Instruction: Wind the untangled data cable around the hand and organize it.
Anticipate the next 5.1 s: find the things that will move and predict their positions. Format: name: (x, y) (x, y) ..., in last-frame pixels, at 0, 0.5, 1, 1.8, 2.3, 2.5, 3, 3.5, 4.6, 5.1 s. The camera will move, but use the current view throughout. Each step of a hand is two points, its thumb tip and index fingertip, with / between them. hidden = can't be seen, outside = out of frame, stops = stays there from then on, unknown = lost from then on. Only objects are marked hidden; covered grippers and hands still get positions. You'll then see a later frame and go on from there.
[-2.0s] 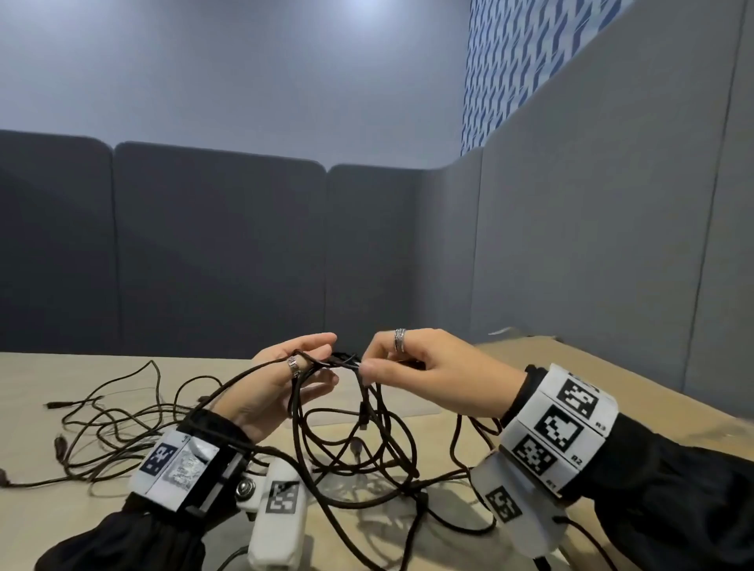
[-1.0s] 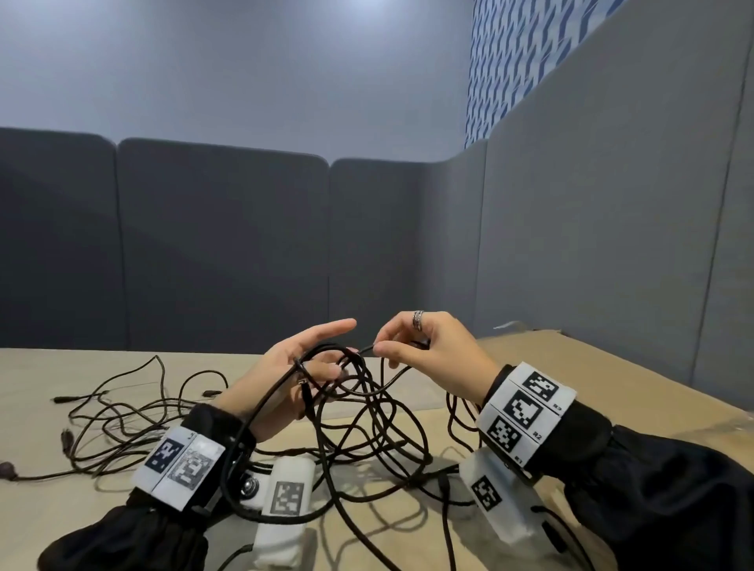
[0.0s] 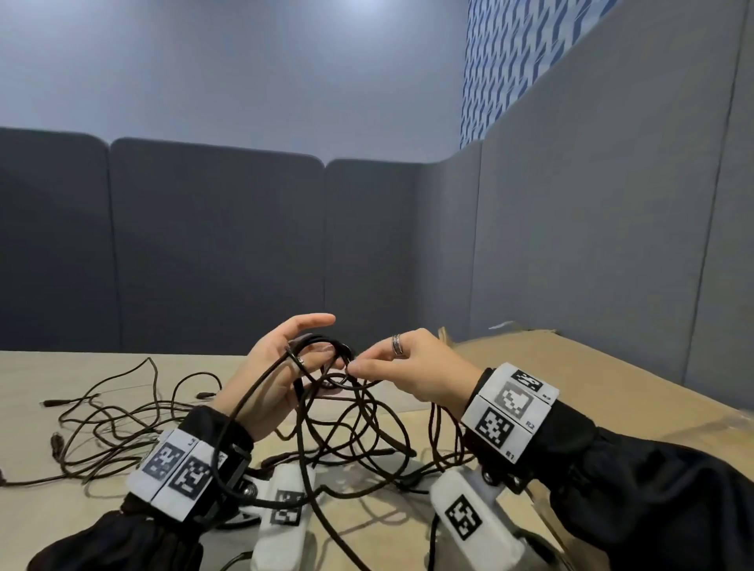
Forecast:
black data cable: (350, 421) (359, 420) (405, 411) (415, 459) (427, 509) (427, 513) (404, 537) outside stops
thin black cable: hidden hidden hidden hidden hidden hidden hidden (274, 354) (516, 204) (463, 222)
left hand: (345, 354)/(341, 320) (333, 364)/(335, 354) (332, 371)/(319, 393) (383, 340)/(363, 337) (391, 365)/(375, 371) (389, 307)/(373, 334) (408, 367)/(418, 348) (254, 317)/(254, 326) (351, 435)/(356, 413) (413, 308)/(426, 312)
right hand: (355, 363)/(356, 371) (402, 314)/(406, 319) (462, 296)/(459, 305) (431, 318)/(429, 330) (402, 335)/(407, 355) (394, 343)/(401, 349) (384, 362)/(405, 389) (451, 550)/(449, 553) (570, 130)/(572, 133) (503, 167)/(510, 175)

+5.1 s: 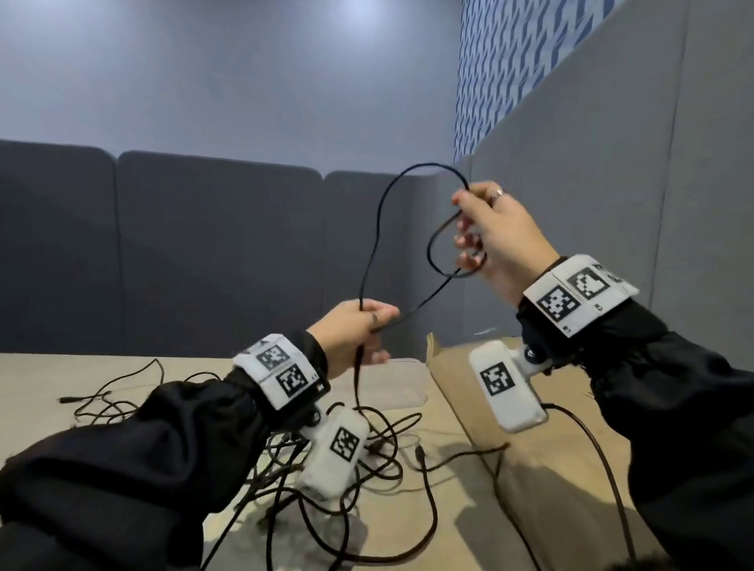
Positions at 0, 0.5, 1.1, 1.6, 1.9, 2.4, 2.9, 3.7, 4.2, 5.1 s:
black data cable: (359, 483) (359, 483) (359, 483) (359, 483) (359, 483) (359, 483) (359, 483) (343, 408) (330, 415) (341, 406)
thin black cable: (424, 241) (387, 262) (342, 222) (329, 282) (257, 236) (191, 399) (199, 425) hidden hidden hidden
thick black cable: hidden hidden hidden hidden hidden hidden hidden (388, 440) (329, 428) (344, 327)
left hand: (390, 313)/(401, 316) (358, 181)/(351, 198) (304, 198)/(297, 216) (340, 301)/(348, 319) (249, 235)/(246, 247) (176, 407)/(179, 345) (258, 400)/(258, 362) (275, 360)/(277, 373) (248, 323)/(254, 326) (270, 337)/(254, 371)
right hand: (459, 195)/(463, 203) (336, 379)/(331, 371) (399, 229)/(399, 237) (365, 267)/(359, 276) (338, 315)/(336, 316) (330, 462)/(322, 425) (353, 449)/(364, 431) (519, 306)/(508, 317) (448, 329)/(458, 307) (415, 313)/(405, 326)

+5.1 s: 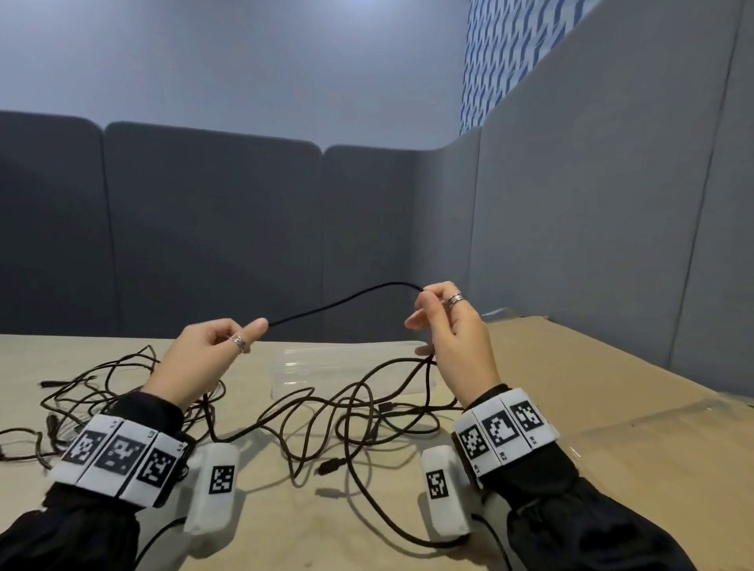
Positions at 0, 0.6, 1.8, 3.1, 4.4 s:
black data cable: (353, 418) (368, 429) (293, 479) (368, 488) (366, 459)
thick black cable: (348, 306) (354, 226) (358, 320) (323, 375) (215, 360)
left hand: (264, 317)/(246, 355) (236, 263)/(195, 295) (316, 241)/(328, 262) (343, 272)/(327, 286) (163, 243)/(131, 244)
right hand: (429, 291)/(417, 305) (493, 172)/(524, 192) (387, 303)/(388, 256) (331, 435)/(309, 428) (419, 437)/(419, 406)

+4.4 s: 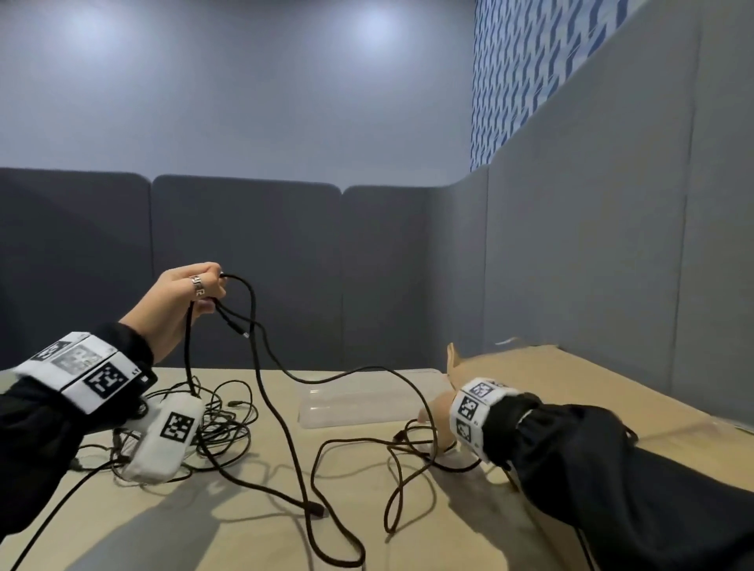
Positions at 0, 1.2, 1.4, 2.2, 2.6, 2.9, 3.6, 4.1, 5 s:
black data cable: (383, 477) (433, 476) stops
thick black cable: (259, 383) (463, 252) (454, 253) (481, 232) (555, 183) (506, 185) (447, 313) (359, 265) (185, 430)
left hand: (222, 292)/(202, 293) (450, 321)/(452, 343) (397, 240)/(408, 256) (392, 415)/(402, 400) (327, 325)/(327, 337) (466, 388)/(419, 302) (371, 253)/(378, 259) (309, 136)/(325, 179) (211, 400)/(189, 358)
right hand: (431, 457)/(431, 429) (503, 178)/(500, 201) (416, 330)/(420, 318) (466, 202)/(465, 234) (561, 168)/(547, 194) (495, 166)/(487, 193) (463, 265)/(471, 281) (355, 339)/(369, 275) (403, 450)/(423, 474)

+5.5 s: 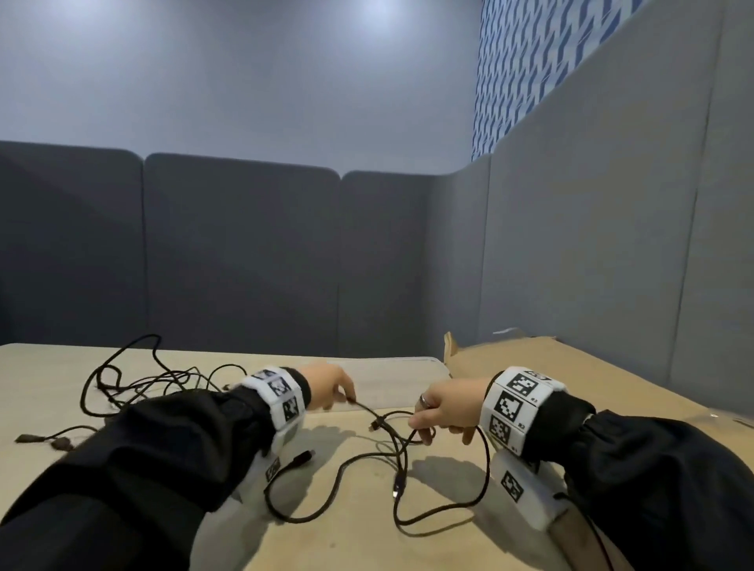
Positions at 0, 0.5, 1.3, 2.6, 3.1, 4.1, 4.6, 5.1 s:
black data cable: (395, 477) (412, 430) (515, 378) (352, 325) (276, 371) (269, 388) (327, 310) (292, 371)
thin black cable: (371, 414) (279, 336) hidden hidden hidden hidden hidden hidden
left hand: (344, 394)/(353, 394) (232, 329)/(241, 327) (468, 410)/(437, 385) (371, 345)/(385, 357) (334, 328)/(348, 344) (276, 314)/(286, 290) (342, 328)/(383, 384) (285, 311)/(296, 290)
right hand: (405, 419)/(428, 439) (481, 387)/(488, 394) (450, 286)/(443, 313) (389, 314)/(382, 327) (374, 435)/(357, 421) (361, 483)/(344, 488) (397, 278)/(401, 286) (366, 478)/(353, 477)

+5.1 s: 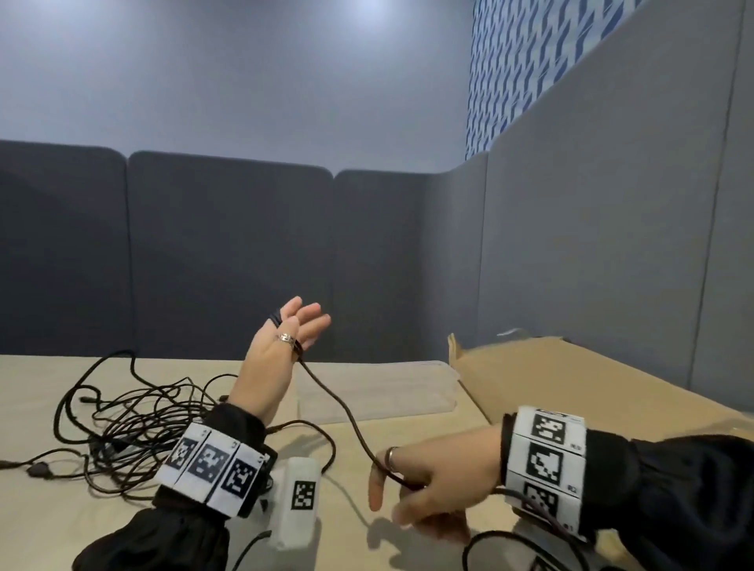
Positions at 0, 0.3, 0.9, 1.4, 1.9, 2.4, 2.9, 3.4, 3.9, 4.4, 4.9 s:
black data cable: (342, 406) (406, 360) (363, 362) (348, 392) (380, 384) (322, 345) (377, 380) (335, 365) (350, 392) (364, 396) (377, 375)
left hand: (291, 316)/(302, 294) (363, 360)/(351, 357) (340, 325)/(379, 297) (326, 332)/(328, 311) (386, 404)/(404, 410) (302, 311)/(309, 292) (402, 386)/(409, 411) (338, 335)/(372, 331) (361, 342)/(369, 412) (366, 345)/(360, 357) (361, 338)/(383, 349)
right hand: (388, 503)/(373, 500) (449, 365)/(455, 363) (421, 342)/(423, 353) (406, 468)/(347, 431) (432, 340)/(426, 347) (350, 458)/(326, 376) (430, 251)/(426, 330) (398, 385)/(382, 391) (344, 398)/(344, 332) (366, 376)/(375, 389) (386, 363)/(389, 388)

